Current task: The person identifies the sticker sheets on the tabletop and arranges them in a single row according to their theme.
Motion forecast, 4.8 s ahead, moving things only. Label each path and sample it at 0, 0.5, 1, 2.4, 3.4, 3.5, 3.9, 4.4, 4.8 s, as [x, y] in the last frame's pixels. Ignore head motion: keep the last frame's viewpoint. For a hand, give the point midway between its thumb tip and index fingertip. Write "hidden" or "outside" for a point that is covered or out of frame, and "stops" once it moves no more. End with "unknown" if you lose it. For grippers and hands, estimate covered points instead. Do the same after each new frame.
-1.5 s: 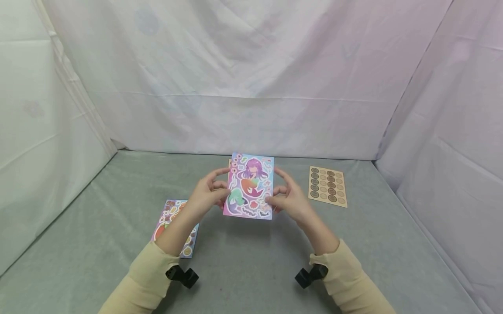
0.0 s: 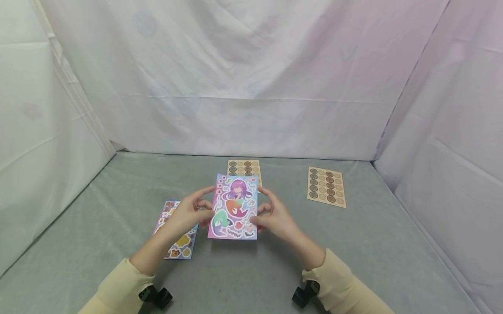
purple-haired mermaid sticker sheet: [235, 207] [232, 210] [230, 214] [226, 224] [223, 228] stops
left hand: [215, 202] [211, 206] [210, 209] [207, 218] [205, 222] stops
right hand: [254, 204] [250, 208] [249, 211] [243, 220] [240, 225] stops

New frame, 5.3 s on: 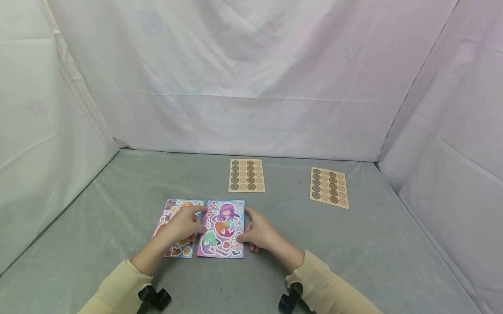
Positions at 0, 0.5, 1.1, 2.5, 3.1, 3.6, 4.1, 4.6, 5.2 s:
left hand: [207, 221] [207, 221] [207, 220] [212, 209] [216, 200] [219, 190] [221, 181] [224, 174] [230, 168]
right hand: [241, 225] [241, 225] [239, 227] [243, 216] [249, 207] [256, 198] [262, 190] [265, 182] [266, 176]

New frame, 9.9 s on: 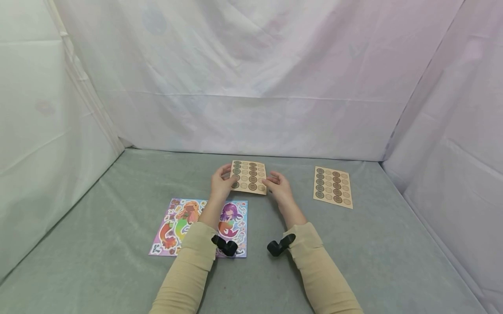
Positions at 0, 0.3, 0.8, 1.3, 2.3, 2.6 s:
brown sheet of round stickers: [248, 177] [249, 176] [250, 174] [253, 172] [255, 170] [255, 168]
left hand: [234, 171] [234, 170] [235, 167] [236, 166] [235, 162] [236, 161]
right hand: [267, 176] [267, 176] [270, 175] [274, 174] [276, 170] [277, 168]

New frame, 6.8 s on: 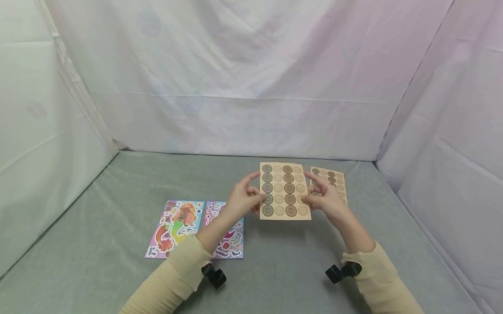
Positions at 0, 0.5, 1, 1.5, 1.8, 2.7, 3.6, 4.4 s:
brown sheet of round stickers: [284, 190] [287, 199] [289, 203] [289, 210] [290, 215] [286, 224] [285, 228] [285, 229]
left hand: [264, 185] [267, 192] [269, 198] [269, 205] [270, 210] [268, 219] [267, 223] [267, 224]
right hand: [304, 185] [308, 192] [309, 198] [309, 204] [310, 209] [305, 218] stops

